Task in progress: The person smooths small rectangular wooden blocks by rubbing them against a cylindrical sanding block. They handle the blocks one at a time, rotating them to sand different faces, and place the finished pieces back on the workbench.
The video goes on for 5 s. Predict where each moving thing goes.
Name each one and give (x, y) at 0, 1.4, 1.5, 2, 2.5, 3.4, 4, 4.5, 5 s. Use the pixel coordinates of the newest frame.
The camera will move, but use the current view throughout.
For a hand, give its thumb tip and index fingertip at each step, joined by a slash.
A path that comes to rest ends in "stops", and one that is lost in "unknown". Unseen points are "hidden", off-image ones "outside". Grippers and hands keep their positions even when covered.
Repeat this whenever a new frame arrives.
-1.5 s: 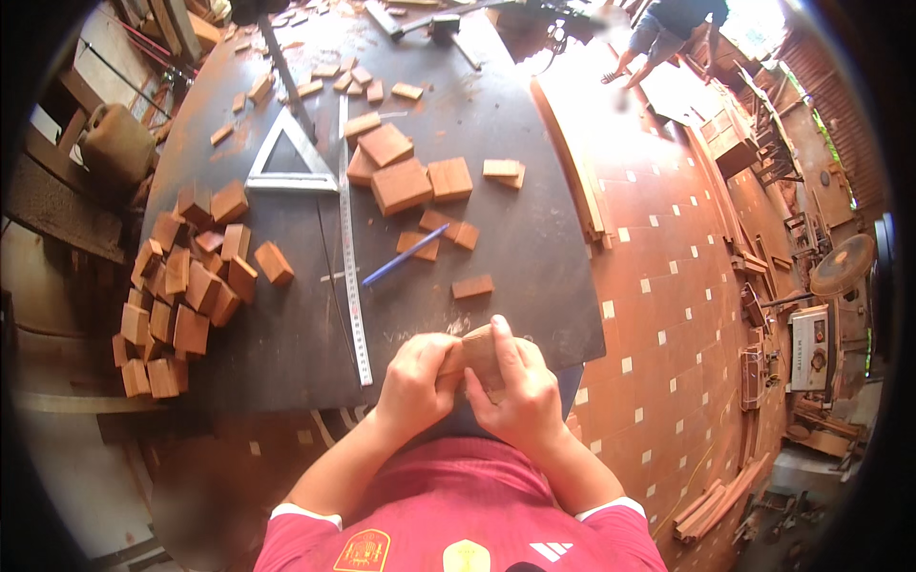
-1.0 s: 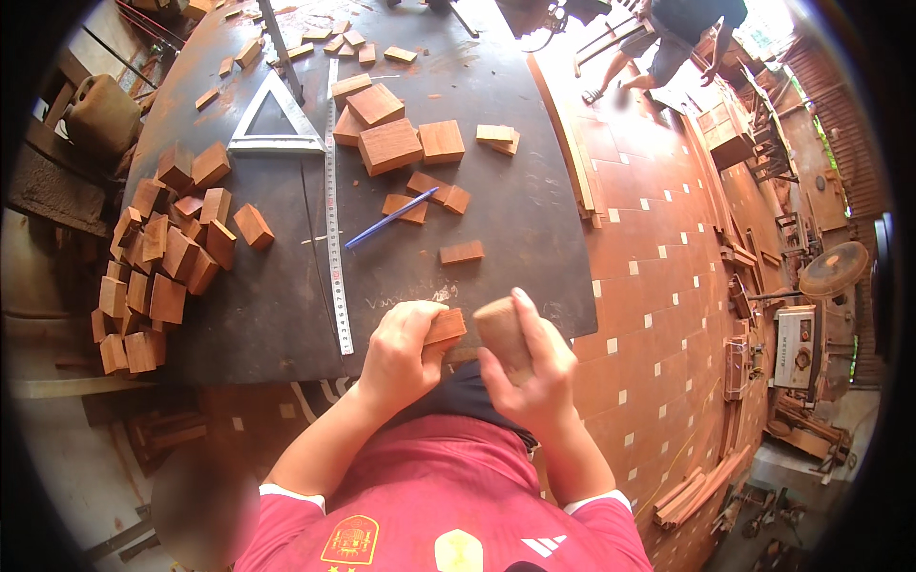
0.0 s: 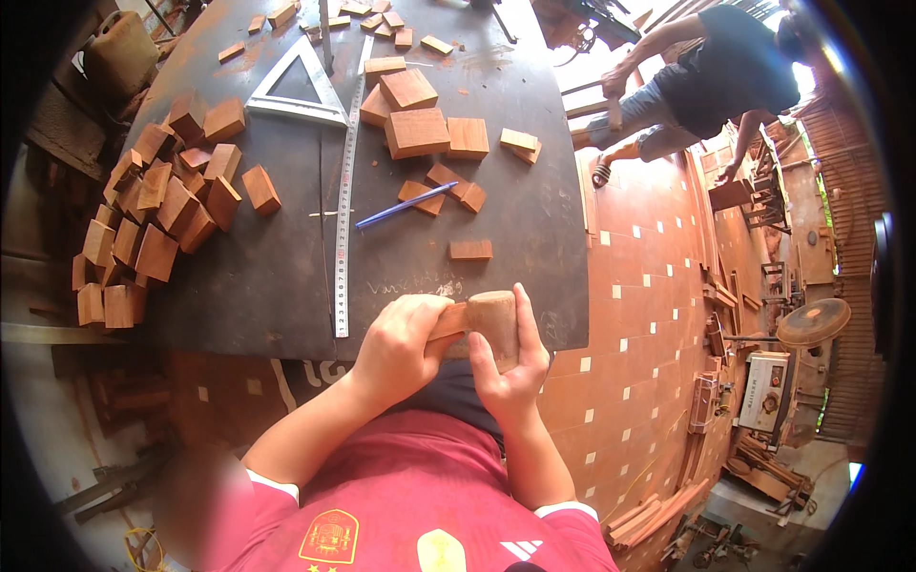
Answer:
small rectangular wooden block: (451, 320) (444, 329) (451, 325) (446, 330) (444, 332) (435, 300) (415, 334) (430, 311) (438, 310)
cylindrical sanding block: (492, 323) (483, 340) (474, 366) (489, 338) (477, 347) (510, 352) (475, 351) (476, 312) (454, 347)
left hand: (447, 332)/(449, 302) (435, 357)/(454, 299) (436, 357)/(454, 298) (438, 360)/(455, 302) (436, 360)/(457, 303) (463, 327)/(427, 261) (409, 371)/(427, 289) (438, 347)/(442, 279) (434, 346)/(441, 283)
right hand: (471, 337)/(518, 285) (472, 366)/(490, 319) (469, 378)/(483, 334) (473, 367)/(495, 323) (475, 363)/(494, 322) (487, 367)/(526, 323) (456, 368)/(493, 317) (465, 345)/(485, 288) (463, 361)/(461, 312)

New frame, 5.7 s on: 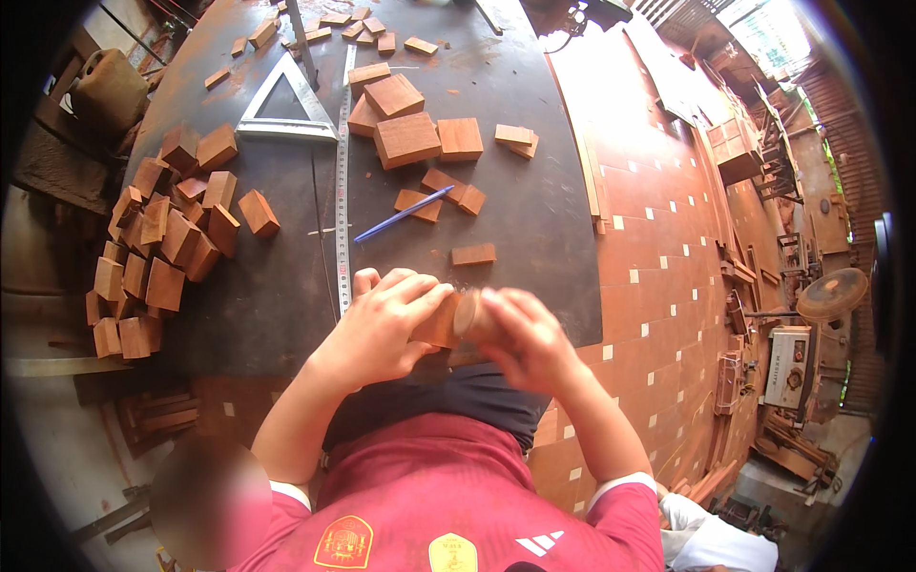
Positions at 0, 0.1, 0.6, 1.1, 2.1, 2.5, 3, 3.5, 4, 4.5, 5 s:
small rectangular wooden block: (439, 322) (438, 323) (444, 316) (441, 323) (436, 322) (435, 317) (422, 312) (428, 313) (442, 324) (420, 322) (429, 322)
cylindrical sanding block: (477, 317) (476, 318) (472, 345) (479, 314) (476, 317) (464, 344) (472, 291) (482, 296) (511, 333) (468, 333) (473, 326)
left hand: (428, 348)/(448, 289) (429, 348)/(447, 289) (431, 345)/(449, 288) (431, 347)/(450, 290) (430, 346)/(449, 289) (426, 346)/(443, 289) (413, 337)/(425, 279) (422, 342)/(434, 284) (447, 337)/(438, 293) (423, 336)/(408, 317) (432, 337)/(415, 322)
right hand: (483, 348)/(480, 296) (481, 353)/(476, 302) (482, 363)/(475, 311) (480, 347)/(482, 292) (476, 349)/(482, 295) (466, 363)/(475, 308) (456, 328)/(477, 271) (467, 322)/(499, 266) (495, 349)/(532, 298) (451, 356)/(486, 301) (457, 358)/(470, 302)

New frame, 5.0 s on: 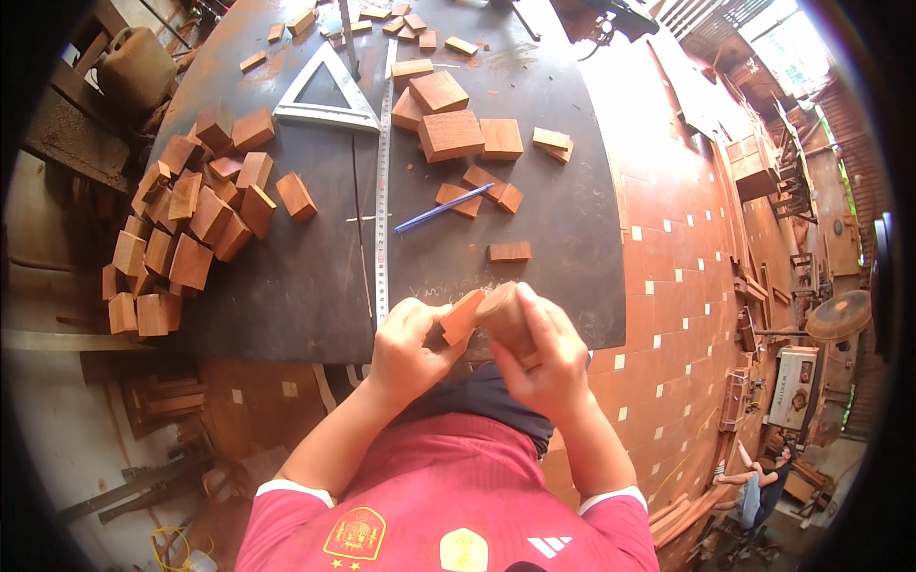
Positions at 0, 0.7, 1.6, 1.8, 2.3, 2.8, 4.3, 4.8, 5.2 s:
small rectangular wooden block: (461, 316) (471, 312) (464, 318) (462, 318) (468, 316) (475, 314) (471, 320) (585, 211) (577, 203)
cylindrical sanding block: (508, 320) (475, 357) (511, 321) (501, 332) (490, 346) (477, 358) (544, 330) (594, 382) (597, 393)
left hand: (463, 331)/(448, 315) (465, 331)/(451, 314) (465, 332)/(451, 315) (464, 331)/(450, 314) (466, 332)/(454, 317) (467, 333)/(454, 318) (466, 331)/(455, 313) (586, 224)/(574, 206) (572, 214)/(564, 197)
right hand: (489, 352)/(508, 295) (477, 368)/(492, 316) (488, 353)/(510, 305) (487, 355)/(512, 305) (486, 363)/(507, 312) (477, 369)/(498, 321) (521, 351)/(561, 308) (573, 391)/(620, 364) (571, 400)/(620, 375)

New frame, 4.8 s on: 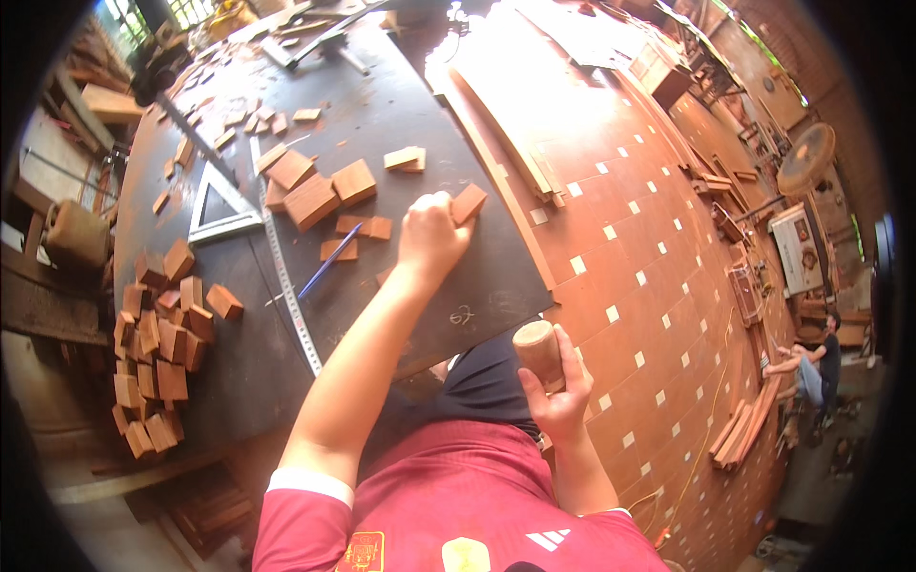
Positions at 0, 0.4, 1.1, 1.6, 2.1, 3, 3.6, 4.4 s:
small rectangular wooden block: (467, 204) (459, 200) (417, 311) stops
cylindrical sanding block: (540, 355) (547, 363) (463, 331) (450, 340) (452, 332) (455, 331) (451, 347) (460, 323)
left hand: (473, 215)/(455, 205) (459, 212)/(444, 201) (422, 351)/(396, 297) (421, 346)/(402, 300) stops
right hand: (524, 370)/(557, 328) (525, 380)/(563, 338) (452, 351)/(473, 297) (445, 363)/(451, 314) (445, 355)/(455, 307) (449, 359)/(456, 311) (451, 369)/(452, 324) (453, 355)/(461, 308)

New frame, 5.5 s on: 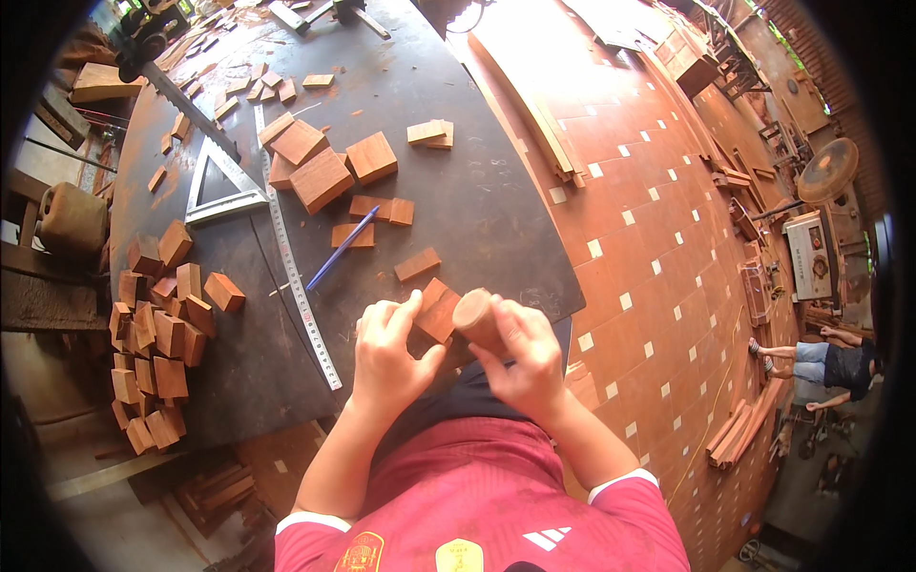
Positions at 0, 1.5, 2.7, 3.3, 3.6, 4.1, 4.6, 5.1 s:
small rectangular wooden block: (437, 309) (421, 336) (434, 308) (427, 334) (426, 337) (434, 303) (418, 304) (416, 325)
cylindrical sanding block: (481, 322) (423, 308) (434, 278) (420, 315) (418, 322) (529, 250) (547, 311) (444, 298)
left hand: (434, 344)/(417, 295) (436, 333)/(418, 323) (442, 330)/(421, 313) (444, 333)/(421, 314) (441, 332)/(421, 314) (444, 328)/(416, 300) (426, 329)/(399, 313) (437, 351)/(405, 296)
right hand: (474, 352)/(485, 305) (443, 334)/(412, 273) (446, 324)/(414, 267) (439, 331)/(407, 277) (437, 331)/(406, 277) (515, 273)/(526, 211) (530, 331)/(558, 270) (450, 337)/(439, 269)

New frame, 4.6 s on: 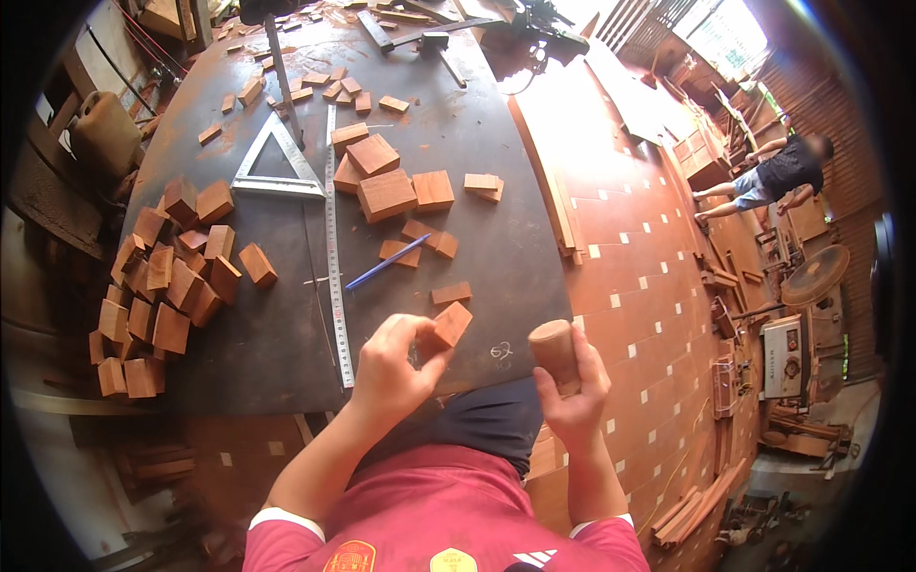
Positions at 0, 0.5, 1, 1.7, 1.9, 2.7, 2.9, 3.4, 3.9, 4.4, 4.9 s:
small rectangular wooden block: (448, 326) (438, 345) (434, 345) (432, 345) (426, 352) (432, 342) (429, 357) (436, 342) stops
cylindrical sanding block: (555, 355) (474, 325) (461, 368) (455, 372) (451, 330) (443, 366) (449, 333) (455, 367) (453, 324) (456, 374) (485, 363)
left hand: (448, 350)/(431, 329) (450, 373)/(436, 317) (439, 373)/(429, 320) (429, 372)/(426, 322) (437, 374)/(426, 320) (424, 369)/(427, 321) (427, 367)/(430, 321) (435, 369)/(432, 323) stops
right hand: (537, 370)/(572, 322) (469, 361)/(479, 299) (467, 392)/(458, 341) (465, 391)/(448, 346) (459, 369)/(448, 319) (460, 381)/(435, 336) (463, 370)/(440, 322) (473, 388)/(437, 341) (467, 357)/(444, 308) (472, 395)/(441, 352) (487, 391)/(489, 341)

